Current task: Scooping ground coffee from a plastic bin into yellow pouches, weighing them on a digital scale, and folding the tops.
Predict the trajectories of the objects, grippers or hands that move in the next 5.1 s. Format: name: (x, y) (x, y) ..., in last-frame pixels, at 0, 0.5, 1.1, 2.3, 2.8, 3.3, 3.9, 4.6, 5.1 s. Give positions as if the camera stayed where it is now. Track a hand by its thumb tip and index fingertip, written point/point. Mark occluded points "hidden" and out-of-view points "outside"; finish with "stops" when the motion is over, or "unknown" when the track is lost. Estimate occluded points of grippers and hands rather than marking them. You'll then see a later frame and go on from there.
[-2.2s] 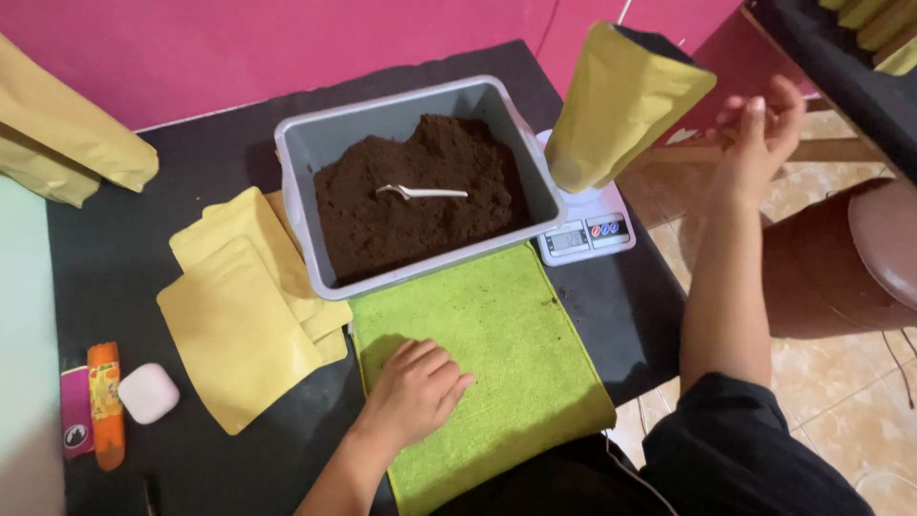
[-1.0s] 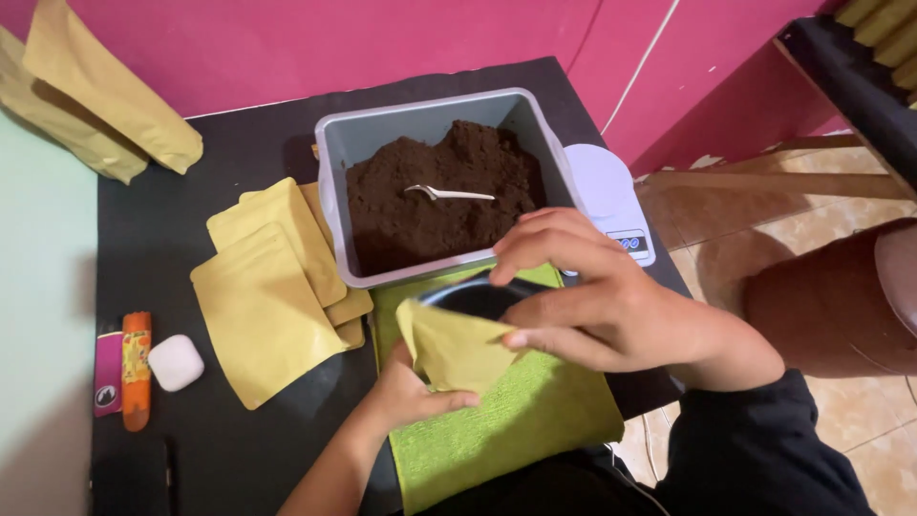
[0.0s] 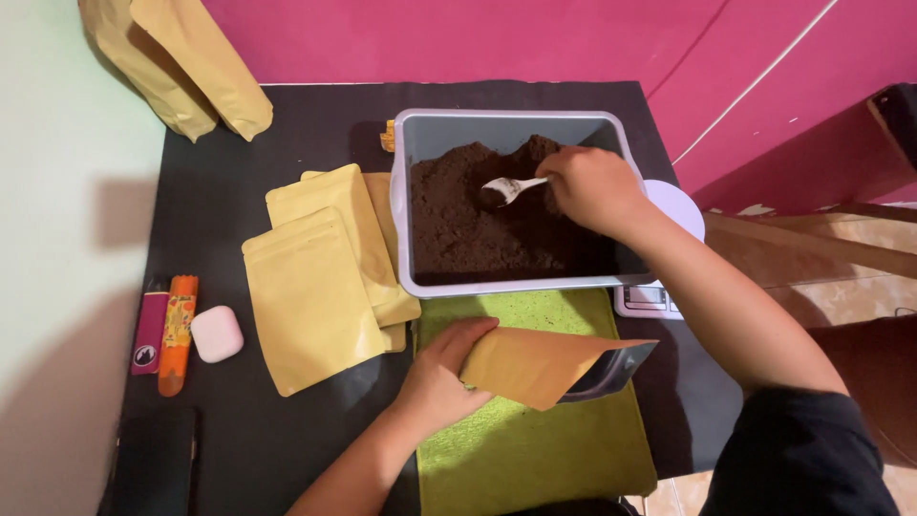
yellow pouch with coffee: (550, 365) (544, 355) (547, 352) (523, 347) (533, 358) (539, 436) (533, 410) (521, 361) (518, 345)
white plastic spoon: (523, 185) (550, 194) (563, 208) (596, 307) (636, 333) (670, 258) (517, 222) (623, 218) (620, 297)
left hand: (497, 381)/(493, 320) (497, 382)/(491, 317) (496, 381)/(492, 316) (520, 403)/(505, 322) (525, 417)/(504, 328) (515, 388)/(499, 360) (504, 391)/(490, 346) (523, 405)/(488, 331) (525, 400)/(484, 324)
right hand: (561, 174)/(542, 180) (590, 184)/(570, 189) (604, 195)/(586, 201) (673, 314)/(641, 307) (733, 332)/(711, 333) (749, 254)/(735, 246) (558, 207)/(542, 214) (690, 214)/(674, 211) (765, 317)/(730, 316)

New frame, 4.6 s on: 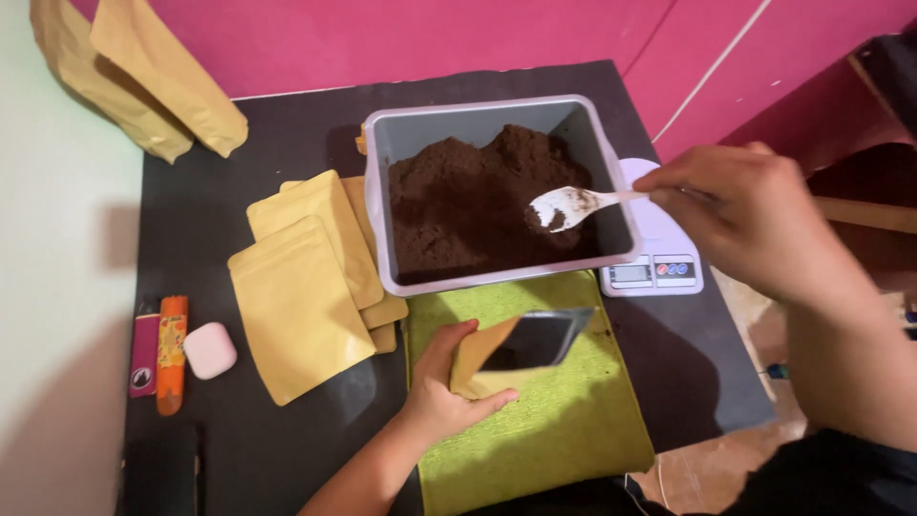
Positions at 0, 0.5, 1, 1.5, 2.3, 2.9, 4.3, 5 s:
yellow pouch with coffee: (510, 351) (506, 336) (508, 355) (531, 439) (742, 149) (709, 149) (683, 271) (547, 362)
white plastic spoon: (598, 201) (591, 274) (545, 175) (506, 212) stops
left hand: (514, 395)/(473, 325) (515, 390)/(470, 318) (514, 397)/(472, 332) (502, 402)/(490, 372) (519, 435)/(510, 346) (524, 433)/(528, 366) (515, 403)/(509, 355) (520, 429)/(507, 362)
right hand: (654, 193)/(639, 191) (724, 290)/(690, 292) (659, 161)/(650, 140) (589, 501)/(575, 460) (803, 137)/(825, 131) outside/(908, 186) (756, 248)/(754, 237) (565, 434)/(561, 366)

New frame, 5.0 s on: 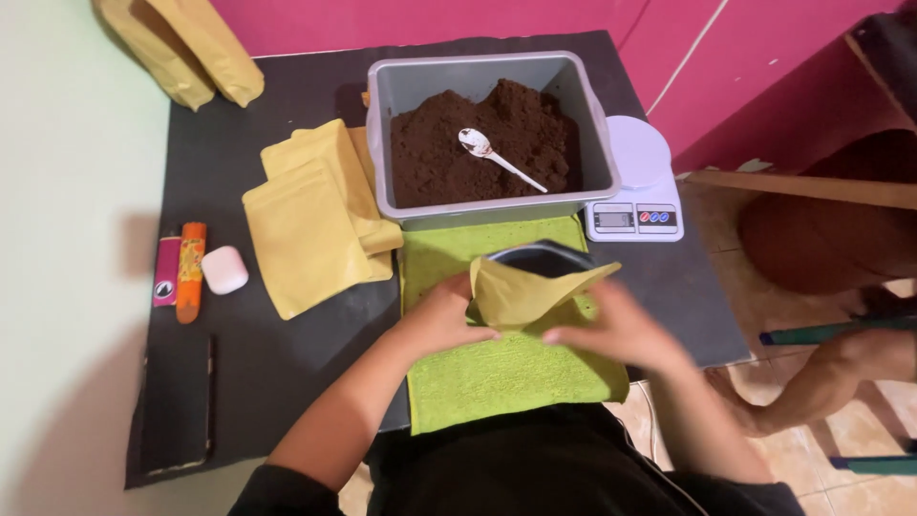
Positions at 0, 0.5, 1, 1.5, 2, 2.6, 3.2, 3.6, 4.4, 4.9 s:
yellow pouch with coffee: (530, 288) (530, 363) (535, 355) (528, 302) (503, 290) (545, 241) (538, 303) (621, 89) (660, 182) (519, 274)
left hand: (500, 340)/(492, 284) (484, 319)/(522, 290) (485, 340)/(511, 313) (506, 341)/(500, 295) (481, 278)/(477, 293) (403, 271)/(461, 238) (519, 331)/(506, 283) (577, 232)/(538, 142) (564, 255)/(549, 177) (535, 334)/(495, 295)
right hand: (539, 340)/(539, 283) (525, 323)/(523, 296) (517, 343)/(512, 308) (529, 331)/(543, 290) (543, 343)/(542, 241) (589, 211)/(591, 197) (531, 330)/(529, 276) (579, 236)/(606, 143) (562, 251)/(581, 156) (506, 331)/(507, 261)

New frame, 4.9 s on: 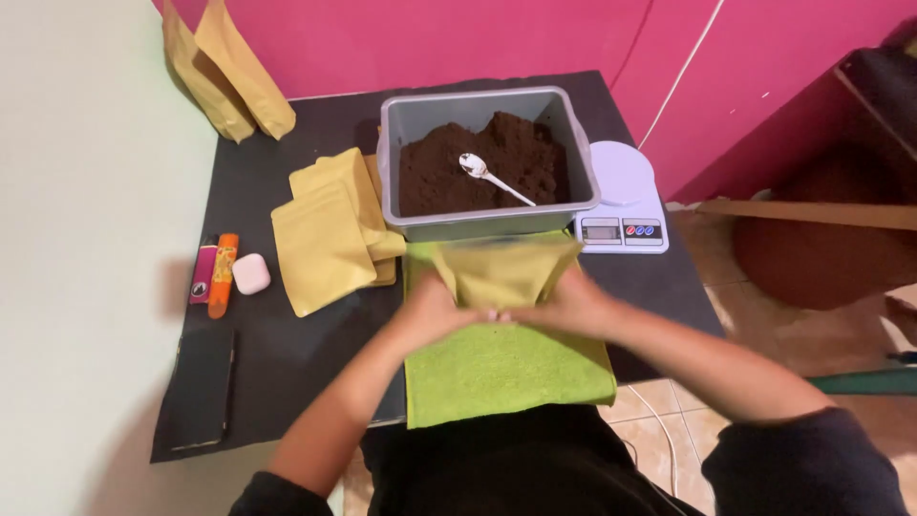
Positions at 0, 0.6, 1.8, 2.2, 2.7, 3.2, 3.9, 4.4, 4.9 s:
yellow pouch with coffee: (504, 274) (504, 290) (505, 302) (503, 304) (505, 308) (508, 300) (502, 309) (260, 216) (227, 91)
left hand: (514, 323)/(482, 292) (485, 320)/(474, 277) (493, 282)/(468, 232) (500, 281)/(463, 222) (502, 290)/(508, 248) (475, 287)/(459, 243) (489, 293)/(466, 229) (177, 183)/(127, 136) (166, 55)/(135, 22)
right hand: (488, 321)/(490, 259) (524, 327)/(525, 273) (537, 276)/(550, 235) (531, 274)/(552, 215) (518, 288)/(542, 227) (557, 269)/(578, 234) (526, 287)/(532, 251) (597, 278)/(592, 251) (571, 316)/(568, 298)

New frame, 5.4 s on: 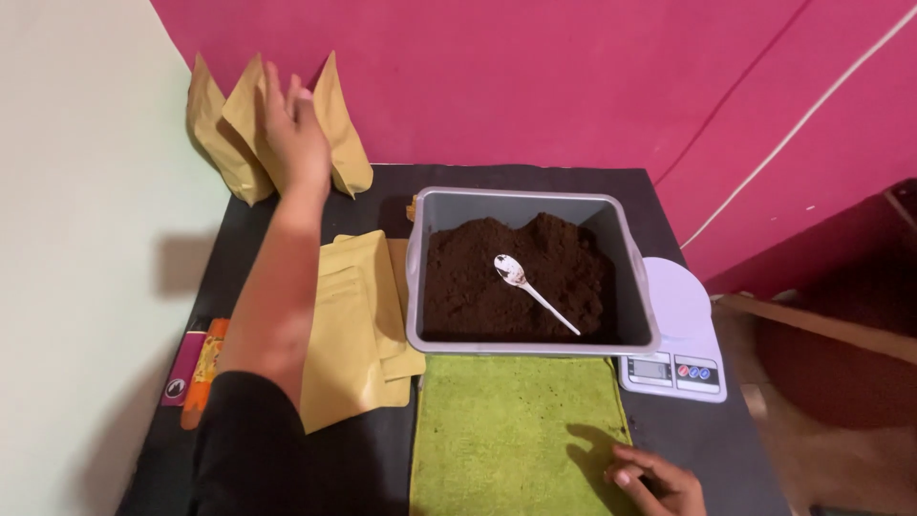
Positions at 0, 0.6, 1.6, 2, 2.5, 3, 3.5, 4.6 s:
empty yellow pouch: (341, 348) (341, 348) (328, 352) (557, 195) (611, 270) (574, 240) (622, 192) (495, 181)
left hand: (299, 96)/(261, 64) (406, 196)/(392, 174) (375, 317)/(304, 239) (562, 260)/(508, 129) (619, 324)/(648, 263) (618, 353)/(625, 219) (608, 268)/(585, 248) (499, 221)/(577, 199)
right hand: (615, 477)/(615, 448) (619, 479)/(618, 447) outside/(669, 491) (781, 317)/(784, 263) (671, 290)/(646, 263) (596, 281)/(602, 284) (578, 280)/(594, 283) (582, 239)/(560, 253)

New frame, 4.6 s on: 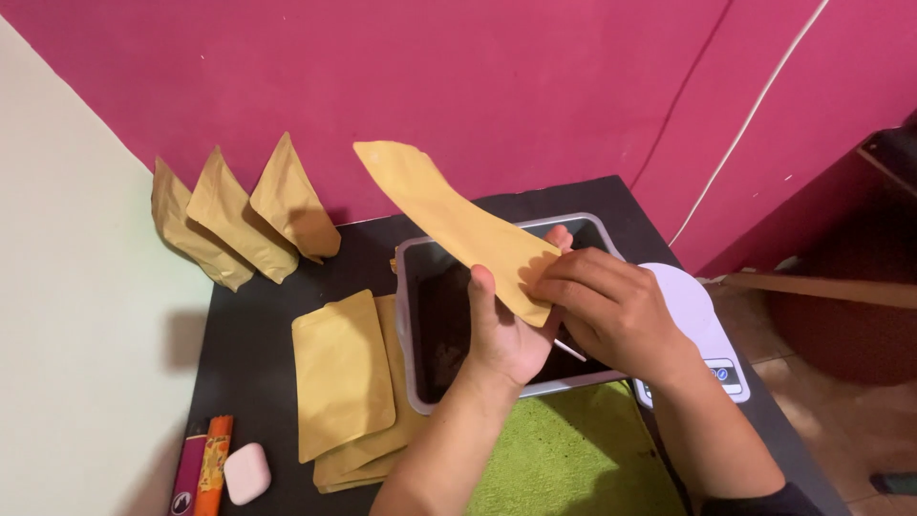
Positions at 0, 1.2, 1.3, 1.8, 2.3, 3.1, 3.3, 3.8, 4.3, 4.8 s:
empty yellow pouch: (461, 229) (486, 208) (489, 214) (496, 226) (526, 219) (524, 193) (457, 244) (444, 247) (513, 279) (481, 281)
left hand: (471, 273)/(547, 231) (528, 270)/(518, 275) (524, 269)/(512, 282) (507, 271)/(498, 281) (545, 287)/(537, 294) (474, 240)/(452, 223) (457, 259)/(512, 243) (476, 260)/(472, 230) (414, 272)/(476, 217) (373, 269)/(409, 207)
right hand: (556, 279)/(536, 297) (550, 267)/(559, 284) (543, 265)/(545, 280) (548, 268)/(545, 273) (563, 257)/(583, 257) (579, 271)/(580, 270) (552, 288)/(546, 295) (555, 306)/(549, 311) (575, 323)/(583, 310) (559, 328)/(566, 302)

